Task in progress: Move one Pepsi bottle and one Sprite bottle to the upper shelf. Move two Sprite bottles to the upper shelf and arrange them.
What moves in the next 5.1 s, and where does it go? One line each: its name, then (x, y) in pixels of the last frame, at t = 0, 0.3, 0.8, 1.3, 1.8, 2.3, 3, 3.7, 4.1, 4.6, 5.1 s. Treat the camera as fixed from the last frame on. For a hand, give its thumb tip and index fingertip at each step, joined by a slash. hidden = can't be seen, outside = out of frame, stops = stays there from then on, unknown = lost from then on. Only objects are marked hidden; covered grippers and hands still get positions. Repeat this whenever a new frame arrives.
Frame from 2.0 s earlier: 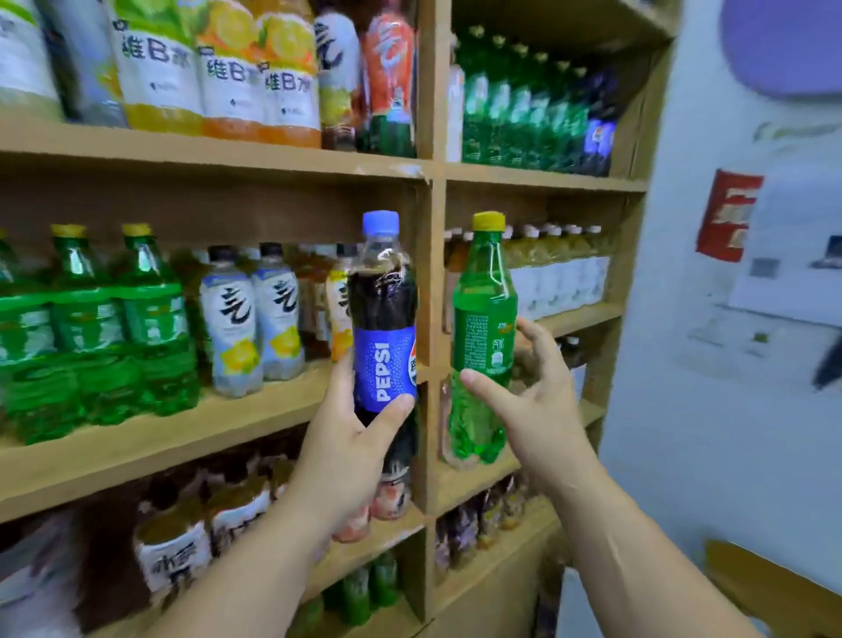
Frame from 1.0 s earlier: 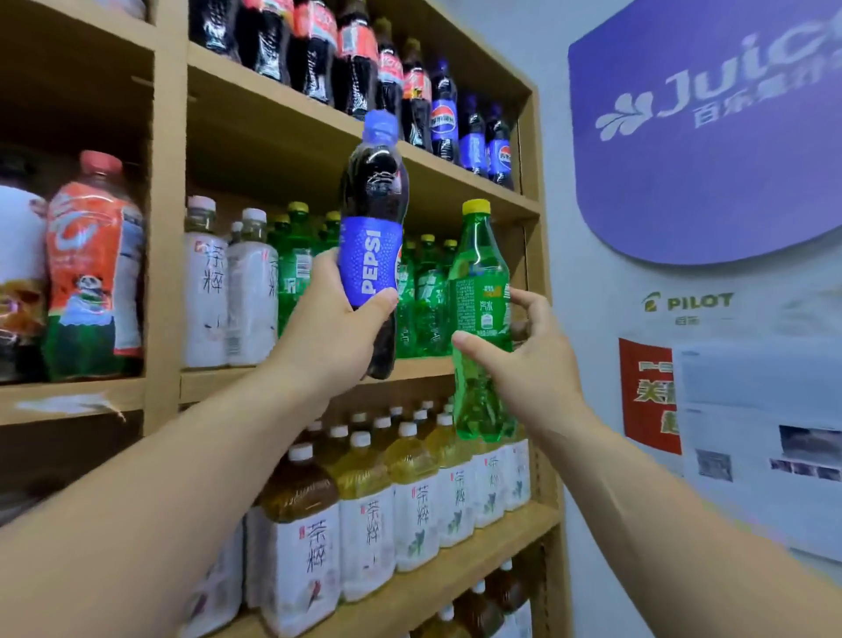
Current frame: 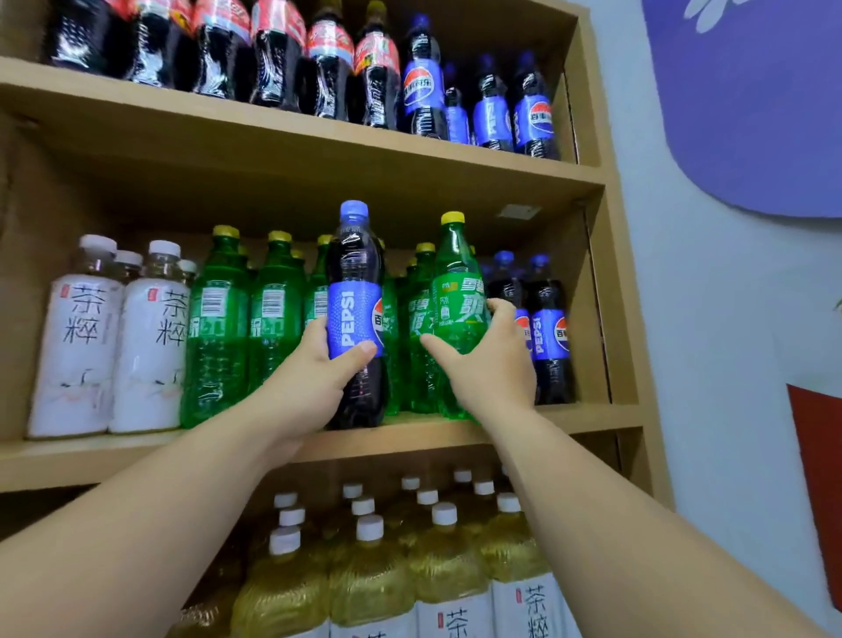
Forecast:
Pepsi bottle: (355, 313) (355, 313) (355, 314) (476, 298) (563, 312) (564, 321) (570, 321) (580, 322) (587, 320) hidden hidden
green Sprite bottle: (458, 310) (454, 315) (439, 321) (437, 299) (450, 321) (477, 324) (495, 324) (498, 324) (504, 323) (475, 360) hidden
left hand: (370, 341)/(359, 320) (369, 342)/(363, 320) (367, 344)/(364, 334) (487, 332)/(495, 322) (460, 360)/(403, 320) (485, 359)/(434, 320) (510, 392)/(456, 322) (511, 392)/(459, 321) (513, 387)/(456, 318) outside/(173, 545) unknown
right hand: (425, 333)/(486, 304) (452, 357)/(486, 317) (432, 362)/(470, 317) (484, 358)/(501, 317) (553, 352)/(577, 325) (548, 362)/(580, 335) (561, 374)/(578, 351) (579, 372)/(602, 347) (563, 381)/(591, 355) (261, 610)/(298, 546) outside

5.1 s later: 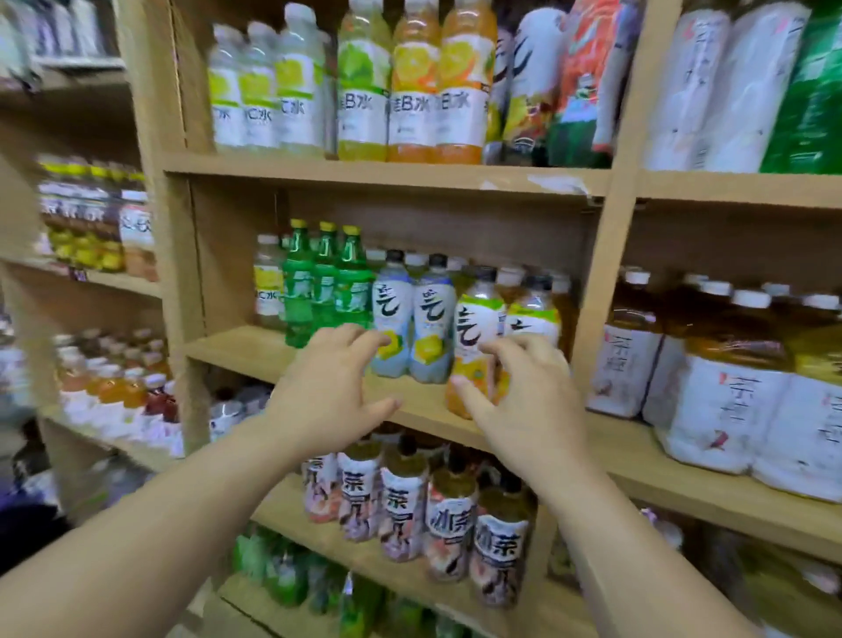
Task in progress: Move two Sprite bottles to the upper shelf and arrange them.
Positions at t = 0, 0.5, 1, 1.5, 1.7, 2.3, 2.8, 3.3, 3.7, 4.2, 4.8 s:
green Sprite bottle: (299, 283) (299, 283) (299, 283) (305, 282) (308, 283) (281, 289) (278, 288) (275, 289) (331, 308) (635, 341) outside
green Sprite bottle: (353, 283) (353, 283) (353, 283) (355, 288) (357, 291) (348, 295) (341, 296) (338, 301) (418, 324) outside outside
left hand: (403, 401)/(387, 338) (259, 375)/(255, 330) (283, 329)/(273, 295) (304, 322)/(290, 299) (303, 319)/(294, 305) (268, 325)/(278, 296) (269, 326)/(276, 295) (272, 326)/(276, 301) (328, 356)/(329, 309) (622, 436)/(626, 375) outside
right hand: (456, 374)/(478, 348) (295, 350)/(326, 333) (323, 329)/(357, 310) (337, 326)/(380, 311) (342, 332)/(379, 315) (333, 330)/(373, 318) (320, 330)/(373, 314) (320, 343)/(372, 323) (386, 383)/(453, 351) (803, 524)/outside outside

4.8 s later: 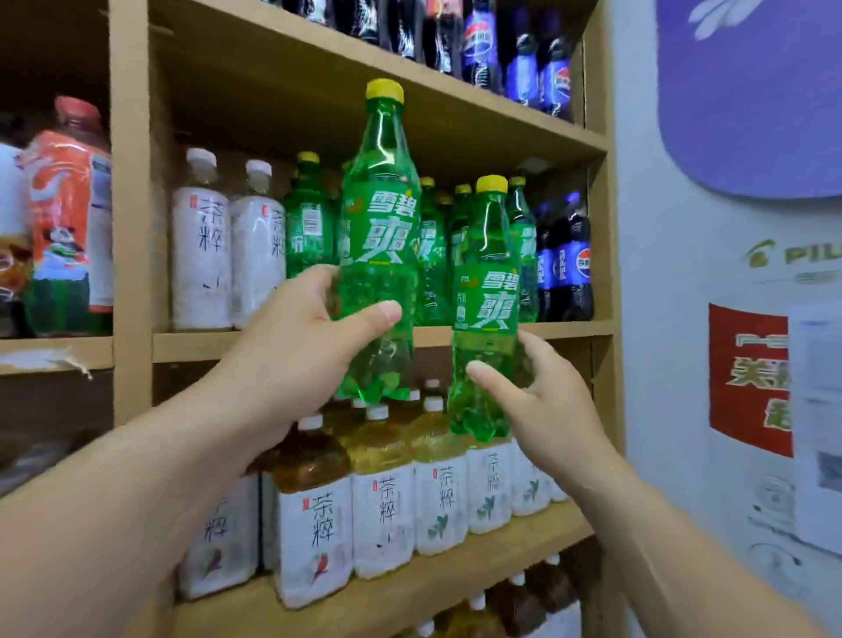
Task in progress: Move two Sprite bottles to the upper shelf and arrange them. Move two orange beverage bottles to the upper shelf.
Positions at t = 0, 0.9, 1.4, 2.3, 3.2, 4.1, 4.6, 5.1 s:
green Sprite bottle: (379, 243) (454, 243) (466, 245) (483, 249) hidden hidden hidden hidden
green Sprite bottle: (485, 309) (493, 246) (497, 248) (517, 254) hidden hidden hidden hidden
black-capped orange sparkling drink bottle: (10, 620) (10, 620) (10, 620) (10, 620) (10, 620) outside outside outside
left hand: (411, 298)/(382, 274) (466, 268)/(410, 246) (472, 289)/(426, 248) (411, 332)/(388, 275) outside outside outside unknown
right hand: (470, 360)/(503, 319) (484, 275)/(507, 257) (490, 287)/(510, 256) (441, 310)/(442, 301) outside outside/(40, 561) outside outside

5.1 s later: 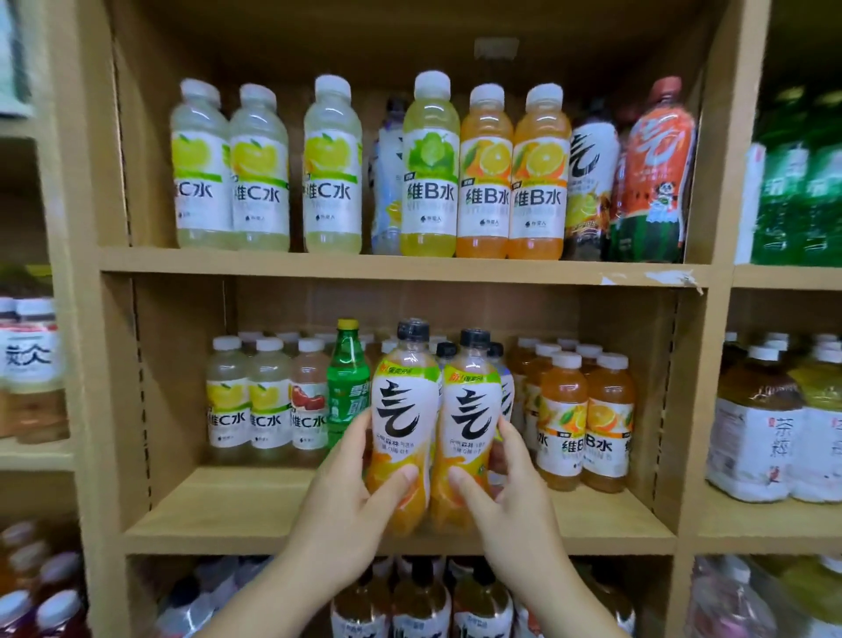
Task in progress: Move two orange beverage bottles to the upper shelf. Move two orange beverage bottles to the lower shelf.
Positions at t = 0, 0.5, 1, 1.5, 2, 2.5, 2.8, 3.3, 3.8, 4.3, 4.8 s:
black-capped orange sparkling drink bottle: (404, 424) (227, 139) (243, 135) (281, 147) (271, 153) (272, 154) (275, 136) stops
black-capped orange sparkling drink bottle: (468, 428) (381, 149) (380, 144) (374, 142) (371, 148) (370, 148) (393, 118) stops
white-capped orange vitamin B bottle: (484, 174) (484, 174) (484, 174) (484, 174) (484, 174) (484, 174) (484, 174) (484, 174) (487, 179) (528, 162) (612, 177)
white-capped orange vitamin B bottle: (539, 174) (539, 174) (539, 174) (539, 174) (539, 174) (539, 174) (539, 174) (539, 181) (538, 181) (587, 163) (708, 192)
left hand: (420, 463)/(396, 392) (244, 185)/(227, 139) (255, 156)/(241, 137) (295, 170)/(275, 157) (286, 176)/(259, 159) (282, 176)/(228, 154) (403, 141)/(366, 86) (510, 123)/(476, 94) (511, 117)/(491, 77) (561, 131)/(559, 48) (649, 120)/(614, 14)
right hand: (449, 465)/(482, 401) (358, 191)/(393, 140) (361, 172)/(393, 141) (360, 177)/(404, 134) (353, 183)/(395, 162) (363, 171)/(409, 143) (513, 151)/(545, 144) (515, 174)/(550, 175) (526, 184)/(546, 189) (572, 172)/(588, 165) (696, 219)/(714, 190)

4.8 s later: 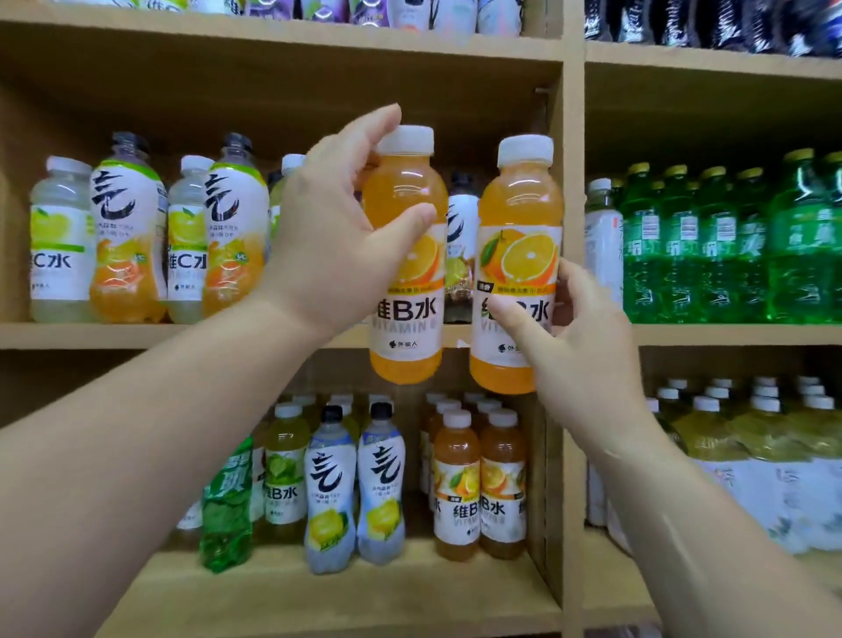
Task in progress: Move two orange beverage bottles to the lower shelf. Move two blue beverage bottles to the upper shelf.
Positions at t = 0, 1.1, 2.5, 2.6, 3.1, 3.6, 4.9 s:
white-capped orange vitamin B bottle: (405, 257) (433, 514) (464, 498) stops
white-capped orange vitamin B bottle: (516, 266) (500, 510) (522, 499) stops
pale blue sparkling drink bottle: (330, 489) (330, 489) (330, 489) (330, 489) (331, 482) (332, 481) (352, 222)
pale blue sparkling drink bottle: (382, 484) (382, 484) (382, 484) (382, 484) (383, 474) (384, 475) (482, 268)
left hand: (426, 206)/(387, 116) (444, 495)/(414, 427) (439, 550)/(407, 499) (393, 552)/(368, 507) (341, 525)/(321, 493) (338, 527)/(328, 497) (377, 279)/(369, 251)
right hand: (494, 293)/(514, 265) (481, 547)/(525, 497) (514, 549)/(564, 497) (477, 555)/(512, 502) (368, 510)/(409, 480) (369, 516)/(393, 493) (463, 312)/(481, 294)

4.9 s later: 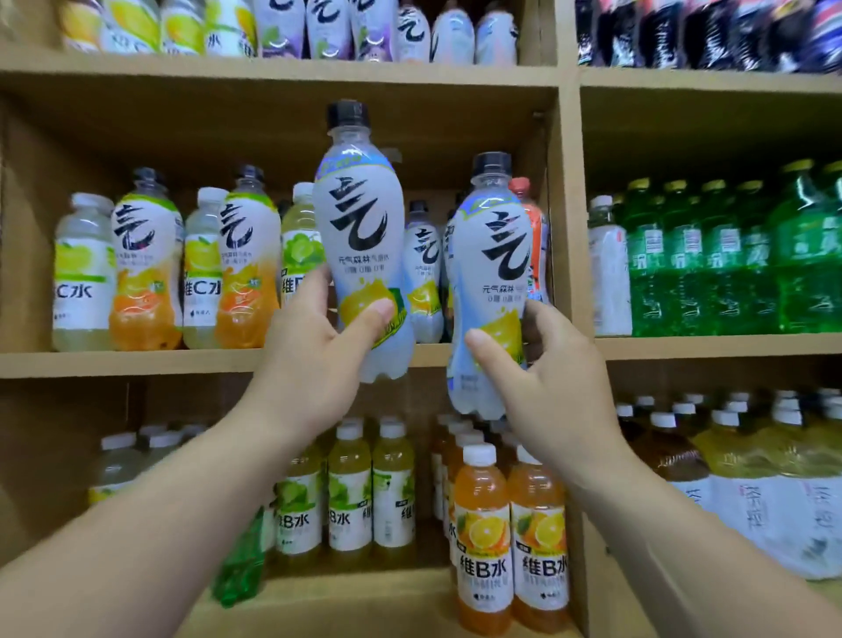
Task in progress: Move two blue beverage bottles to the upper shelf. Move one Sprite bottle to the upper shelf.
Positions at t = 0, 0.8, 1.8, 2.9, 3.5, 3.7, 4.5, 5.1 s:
green Sprite bottle: (241, 559) (241, 559) (241, 559) (234, 501) (348, 526) (465, 531) outside (814, 243)
pale blue sparkling drink bottle: (362, 243) (382, 255) (375, 258) (370, 269) (370, 269) (370, 269) hidden hidden
pale blue sparkling drink bottle: (489, 283) (451, 253) (426, 261) (429, 263) (429, 263) (429, 263) (429, 263) hidden
left hand: (387, 297)/(379, 270) (400, 290)/(366, 275) (397, 311)/(364, 282) (220, 525)/(218, 490) (346, 567)/(328, 484) (460, 593)/(437, 495) outside (791, 246)/(765, 223)
right hand: (473, 327)/(489, 309) (435, 281)/(462, 292) (417, 304)/(440, 299) (236, 504)/(264, 465) (363, 544)/(370, 489) (481, 555)/(487, 481) outside (817, 260)/(827, 221)

